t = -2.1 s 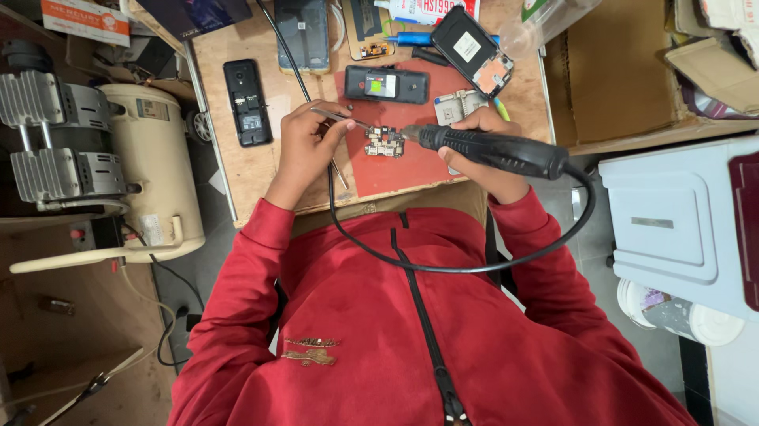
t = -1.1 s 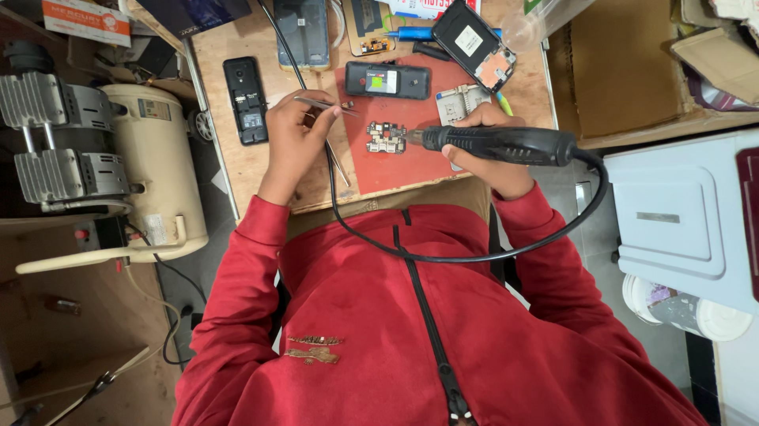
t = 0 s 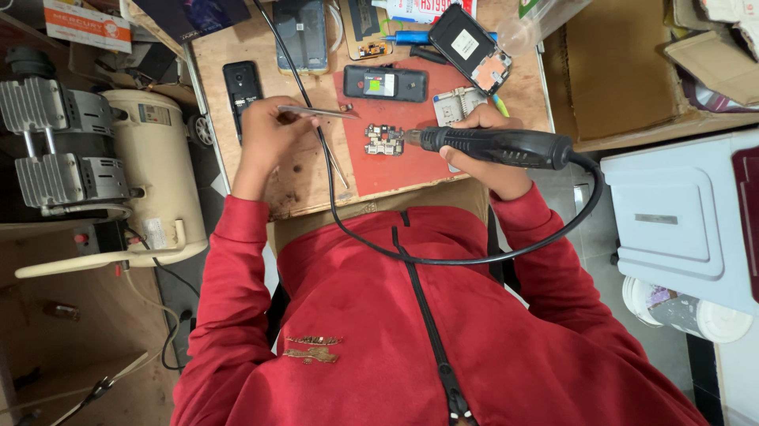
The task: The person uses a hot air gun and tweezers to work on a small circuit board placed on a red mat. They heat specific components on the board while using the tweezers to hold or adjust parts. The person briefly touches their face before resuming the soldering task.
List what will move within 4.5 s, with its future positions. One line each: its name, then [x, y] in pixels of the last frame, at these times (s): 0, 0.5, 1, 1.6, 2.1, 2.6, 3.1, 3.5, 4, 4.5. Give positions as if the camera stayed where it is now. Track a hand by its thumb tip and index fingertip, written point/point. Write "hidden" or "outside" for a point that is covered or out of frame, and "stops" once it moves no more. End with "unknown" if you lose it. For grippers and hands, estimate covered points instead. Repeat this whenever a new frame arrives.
metal tweezers: [317, 112] [302, 120] stops
left hand: [316, 121]/[308, 115] [297, 140]/[269, 126] [421, 223]/[334, 230] [528, 307]/[478, 336] [518, 331]/[478, 364] [517, 323]/[473, 362] [517, 315]/[479, 348] [506, 328]/[468, 359] [447, 289]/[390, 331] [221, 266]/[51, 351]

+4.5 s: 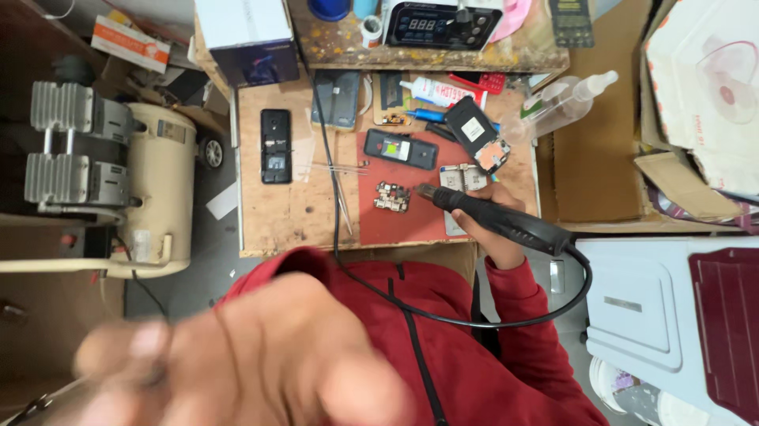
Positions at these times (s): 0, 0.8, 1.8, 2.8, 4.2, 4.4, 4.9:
metal tweezers: [344, 207] [344, 207] hidden [375, 190] stops
left hand: [305, 289]/[197, 340] [342, 206]/[339, 195] [337, 211]/[342, 196] [375, 193]/[376, 186] [377, 196]/[375, 188] [376, 194]/[373, 185] [373, 197]/[371, 183]

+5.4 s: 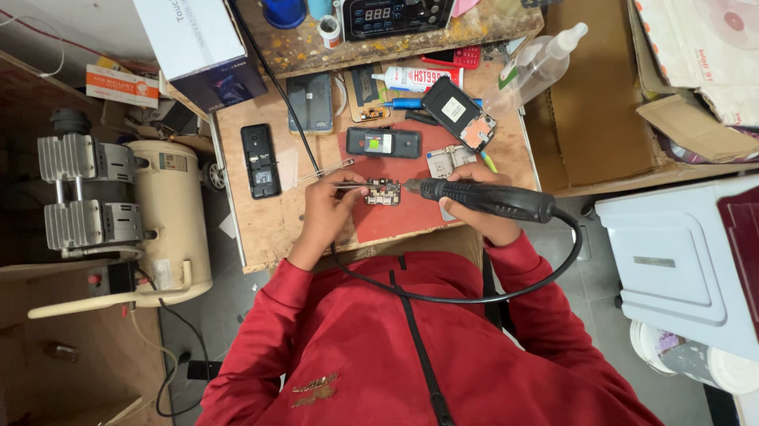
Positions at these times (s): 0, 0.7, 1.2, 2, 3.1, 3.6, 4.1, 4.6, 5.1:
metal tweezers: [359, 185] [359, 187] [350, 153] [319, 169] [351, 180] [352, 178] stops
left hand: [364, 190]/[361, 184] [367, 192]/[364, 185] [355, 180]/[355, 160] [322, 168]/[325, 165] [360, 184]/[360, 175] [362, 181]/[363, 175] stops

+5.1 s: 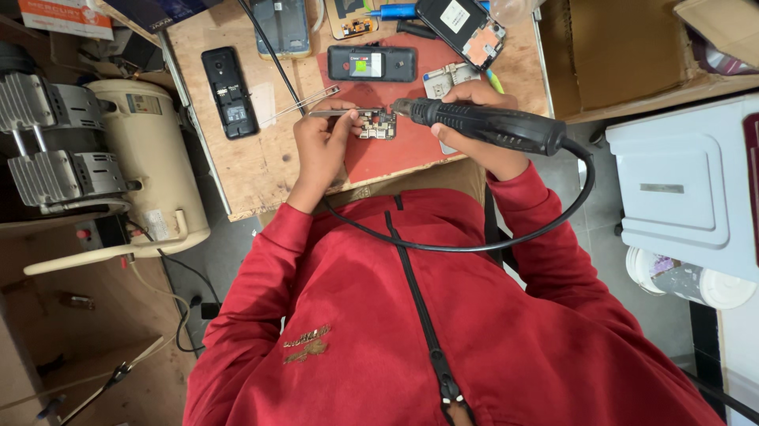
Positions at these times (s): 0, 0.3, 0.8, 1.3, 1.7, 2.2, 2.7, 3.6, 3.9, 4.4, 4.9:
black hot air gun: [483, 124] [482, 124] [483, 126] [483, 127] [483, 125] [473, 128] [472, 127] [478, 126] [481, 124] [476, 123] [468, 127]
metal tweezers: [342, 112] [336, 111] [334, 109] [264, 95] [269, 95] [278, 96] [281, 95] [281, 96] [281, 97] [292, 96] [292, 95]
left hand: [352, 111]/[355, 110] [349, 110]/[351, 108] [346, 109]/[345, 101] [274, 89]/[270, 86] [277, 90]/[274, 86] [286, 91]/[282, 89] [289, 90]/[285, 89] [289, 91]/[285, 90] [289, 92]/[286, 91] [299, 94]/[295, 89] [301, 93]/[296, 87]

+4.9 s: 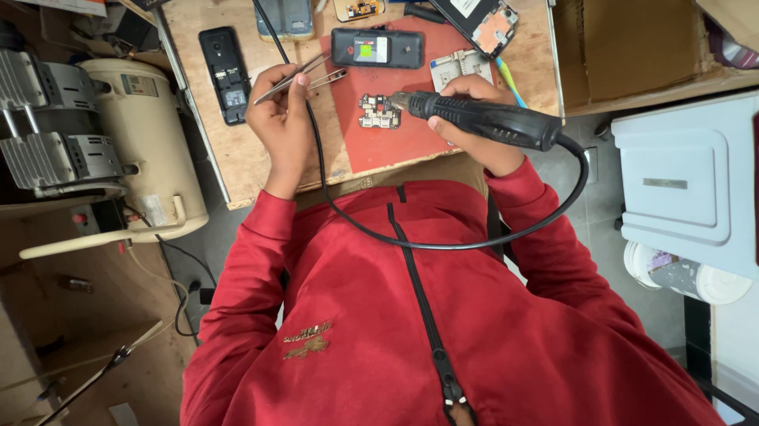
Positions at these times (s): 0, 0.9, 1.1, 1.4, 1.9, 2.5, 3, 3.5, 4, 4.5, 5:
black hot air gun: [477, 117] [495, 118] [496, 117] [498, 116] [498, 114] [489, 115] [491, 108] [499, 111] [499, 112] [500, 113] [495, 117]
metal tweezers: [292, 78] [341, 107] [348, 108] [350, 110] [355, 110] [351, 108] [352, 110] [350, 110] [355, 111] [346, 108] [335, 103]
left hand: [301, 77]/[296, 70] [356, 113]/[358, 107] [360, 116]/[360, 107] [362, 117]/[361, 107] [362, 115]/[363, 109] [361, 112]/[363, 114] [362, 114]/[364, 115] [359, 113]/[362, 112] [363, 113]/[365, 114] [358, 110]/[361, 111] [345, 109]/[352, 107]
right hand: [433, 121]/[447, 98] [444, 124]/[455, 103] [446, 124]/[456, 104] [447, 122]/[459, 101] [447, 119]/[459, 99] [440, 123]/[451, 105] [445, 118]/[456, 100] [449, 121]/[459, 100] [448, 121]/[458, 100] [449, 121]/[458, 100] [445, 126]/[456, 104]

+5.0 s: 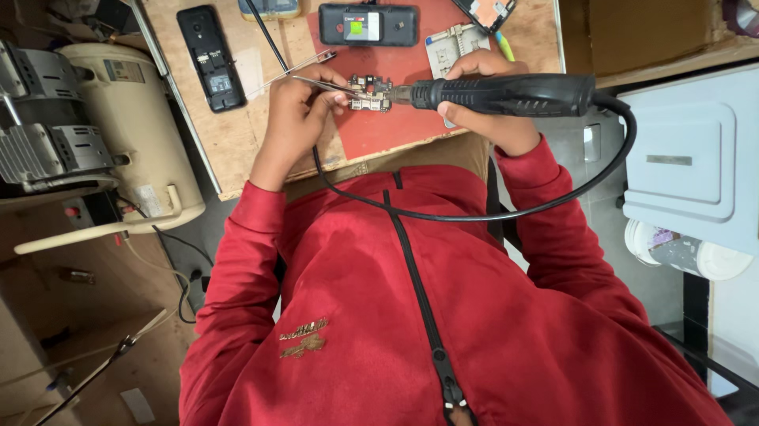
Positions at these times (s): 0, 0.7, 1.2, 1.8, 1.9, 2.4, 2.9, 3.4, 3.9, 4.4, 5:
black hot air gun: [496, 95] [494, 95] [489, 99] [490, 93] [491, 94] [496, 95] [530, 81] [522, 86] [499, 95] [504, 92] [505, 92]
metal tweezers: [325, 85] [337, 93] [334, 91] [331, 89] [331, 90] [327, 88] [327, 85] [297, 83] [285, 86] [302, 90] [296, 81]
small circuit board: [371, 93] [371, 93] [371, 93] [371, 93] [371, 93] [367, 91] [383, 91] [360, 96] [352, 97] [347, 112] [351, 108]
left hand: [336, 91]/[343, 89] [344, 97]/[347, 95] [341, 94]/[346, 92] [341, 92]/[343, 92] [342, 92]/[344, 93] [340, 90]/[343, 90] [336, 87]/[336, 82] [308, 85]/[306, 79] [291, 88]/[288, 80] [295, 89]/[286, 74] [307, 87]/[294, 87]
right hand: [443, 107]/[453, 82] [441, 105]/[449, 83] [438, 111]/[446, 88] [442, 107]/[449, 84] [442, 108]/[450, 85] [444, 106]/[453, 82] [480, 88]/[489, 67] [473, 91]/[483, 71] [450, 100]/[461, 79] stops

